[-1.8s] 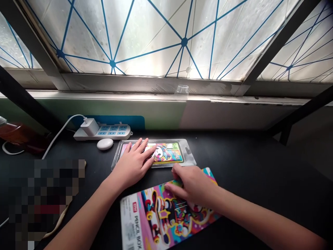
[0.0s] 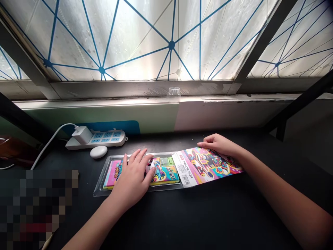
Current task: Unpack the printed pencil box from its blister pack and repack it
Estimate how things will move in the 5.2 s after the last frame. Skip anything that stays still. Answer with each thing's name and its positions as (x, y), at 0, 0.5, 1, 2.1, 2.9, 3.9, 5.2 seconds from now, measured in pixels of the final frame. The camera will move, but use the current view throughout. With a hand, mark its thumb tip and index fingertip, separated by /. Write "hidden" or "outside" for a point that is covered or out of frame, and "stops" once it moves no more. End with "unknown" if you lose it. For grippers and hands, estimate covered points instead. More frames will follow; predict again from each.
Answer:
colorful printed backing card: (208, 165) (184, 176) (182, 173) (157, 157) (163, 183) (165, 187) (165, 168)
clear plastic blister tray: (139, 173) (147, 173) (153, 174) (153, 158) (158, 169) (161, 172) (159, 162)
green cartoon-printed pencil box: (142, 172) (147, 172) (152, 173) hidden (156, 167) (160, 172) (157, 162)
left hand: (153, 166)/(154, 158) (158, 164)/(159, 155) (109, 164)/(110, 157) (119, 154)/(108, 141) (134, 191)/(139, 163) (141, 189)/(138, 160) (121, 166)/(127, 149)
right hand: (196, 145)/(210, 149) (174, 152)/(182, 160) (195, 192)/(186, 167) (187, 159)/(183, 147) (192, 187)/(183, 160) (182, 183)/(178, 155) (192, 164)/(188, 152)

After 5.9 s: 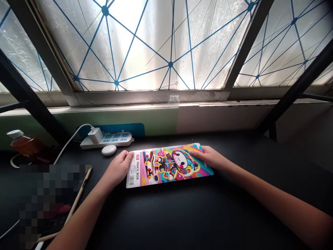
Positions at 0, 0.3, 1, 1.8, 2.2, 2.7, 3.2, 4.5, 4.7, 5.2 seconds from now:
colorful printed backing card: (168, 165) (168, 166) (178, 169) (193, 159) (201, 152) (217, 139) (188, 205) (164, 179) stops
clear plastic blister tray: hidden hidden (167, 171) (154, 164) (148, 161) (148, 158) (154, 154) (160, 155) (163, 155) (166, 156)
green cartoon-printed pencil box: hidden hidden hidden (153, 163) (148, 159) (148, 158) (152, 153) (158, 155) (160, 156) (162, 156)
left hand: (135, 151)/(130, 163) (132, 150)/(128, 162) (135, 155)/(134, 165) (159, 175)/(154, 156) (148, 169)/(145, 153) (145, 163)/(143, 152) (143, 157)/(145, 149) (154, 185)/(153, 153) (155, 179)/(154, 152) (157, 170)/(151, 148)
right hand: (189, 152)/(188, 156) (191, 155)/(191, 161) (179, 197)/(166, 170) (187, 168)/(174, 159) (201, 156)/(183, 154) (210, 145)/(195, 140) (167, 231)/(158, 204) (166, 159)/(164, 149) (169, 158)/(168, 149) (170, 160)/(172, 149)

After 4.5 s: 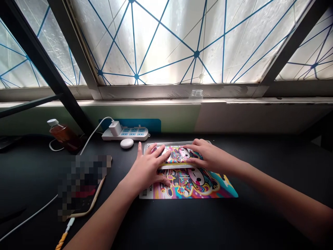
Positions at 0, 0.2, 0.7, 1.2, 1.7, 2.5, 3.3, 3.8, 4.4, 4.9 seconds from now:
green cartoon-printed pencil box: (177, 154) (179, 155) (181, 156) (176, 150) (185, 190) (189, 182) (188, 181) (190, 184) (190, 181) (192, 181)
left hand: (172, 184)/(172, 152) (173, 179)/(172, 151) (176, 170)/(170, 146) (161, 156)/(160, 145) (157, 208)/(162, 179) (158, 200)/(146, 155) (164, 199)/(157, 170) (166, 208)/(158, 171) (169, 208)/(160, 171) (160, 201)/(152, 159)
right hand: (186, 160)/(183, 149) (189, 158)/(187, 149) (189, 160)/(191, 149) (194, 154)/(194, 148) (209, 204)/(197, 198) (208, 154)/(205, 154) (212, 174)/(211, 164) (204, 172)/(201, 168) (189, 176)/(193, 165) (233, 196)/(223, 196)

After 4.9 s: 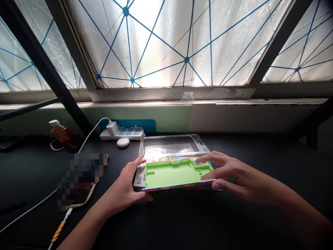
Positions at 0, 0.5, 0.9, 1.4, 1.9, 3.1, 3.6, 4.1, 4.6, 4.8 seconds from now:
colorful printed backing card: (175, 160) (175, 160) (175, 160) (175, 160) (175, 160) (170, 177) (173, 182) (181, 189) (217, 162) (222, 164)
clear plastic blister tray: (173, 147) (173, 147) (173, 147) (173, 147) (173, 147) (158, 149) (159, 149) (160, 148) (153, 158) (153, 158)
green cartoon-printed pencil box: (178, 174) (181, 173) (180, 167) (171, 143) (167, 145) (158, 148) (158, 149) (159, 148) (155, 158) (155, 158)
left hand: (150, 193)/(144, 155) (149, 187)/(142, 152) (149, 181)/(141, 149) (148, 146)/(151, 139) (146, 149)/(151, 146) (154, 151)/(152, 145) (154, 152)/(156, 146) (154, 152)/(156, 146) (160, 153)/(156, 156) (162, 156)/(160, 151)
right hand: (212, 186)/(204, 186) (216, 189)/(198, 157) (211, 176)/(197, 152) (191, 148)/(185, 135) (185, 156)/(181, 143) (170, 190)/(168, 164) (173, 173)/(178, 168) (180, 171)/(185, 168) (207, 150)/(220, 155) (211, 151)/(222, 157)

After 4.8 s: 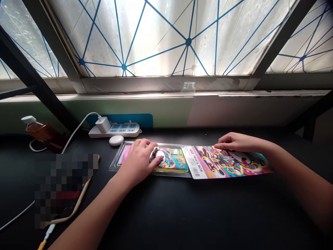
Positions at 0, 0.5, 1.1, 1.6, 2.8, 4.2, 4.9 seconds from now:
colorful printed backing card: (227, 162) (225, 155) (223, 156) (216, 157) (189, 164) (174, 155) (176, 178)
clear plastic blister tray: (151, 159) (152, 159) (151, 159) (151, 159) hidden (172, 146) (177, 162)
green cartoon-printed pencil box: (153, 158) (153, 157) (153, 158) (152, 158) hidden (174, 146) (177, 161)
left hand: (161, 155)/(159, 149) (160, 155)/(159, 150) (161, 155)/(159, 151) (159, 154)/(158, 150) (155, 149)/(151, 140) (143, 150)/(152, 138) (157, 180)/(159, 148)
right hand: (214, 147)/(224, 153) (214, 138)/(220, 142) (213, 138)/(221, 145) (206, 139)/(216, 146) (186, 155)/(189, 148) (212, 151)/(225, 149) (202, 173)/(191, 149)

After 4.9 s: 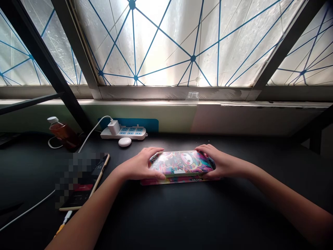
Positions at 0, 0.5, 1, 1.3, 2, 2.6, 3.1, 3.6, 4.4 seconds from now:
colorful printed backing card: (180, 180) (185, 143) (176, 161) (178, 163) (206, 163) (221, 165) (222, 163) (219, 159) (199, 188)
clear plastic blister tray: (181, 165) (185, 157) (180, 159) (176, 161) (170, 165) (169, 163) (167, 162) (159, 159) (158, 153)
green cartoon-printed pencil box: (181, 164) (185, 157) (178, 160) (173, 162) (165, 166) (168, 161) (167, 160) (161, 159) (157, 152)
left hand: (162, 179)/(164, 151) (165, 167)/(167, 140) (172, 180)/(175, 161) (171, 182)/(172, 151) (174, 184)/(174, 152) (167, 167)/(164, 149) (165, 165)/(162, 149) (175, 177)/(171, 151) (171, 157)/(168, 146)
right hand: (204, 176)/(194, 153) (202, 159)/(201, 140) (192, 168)/(179, 159) (178, 194)/(169, 163) (180, 193)/(177, 162) (195, 171)/(183, 162) (199, 174)/(186, 164) (194, 164)/(180, 157) (174, 238)/(158, 195)

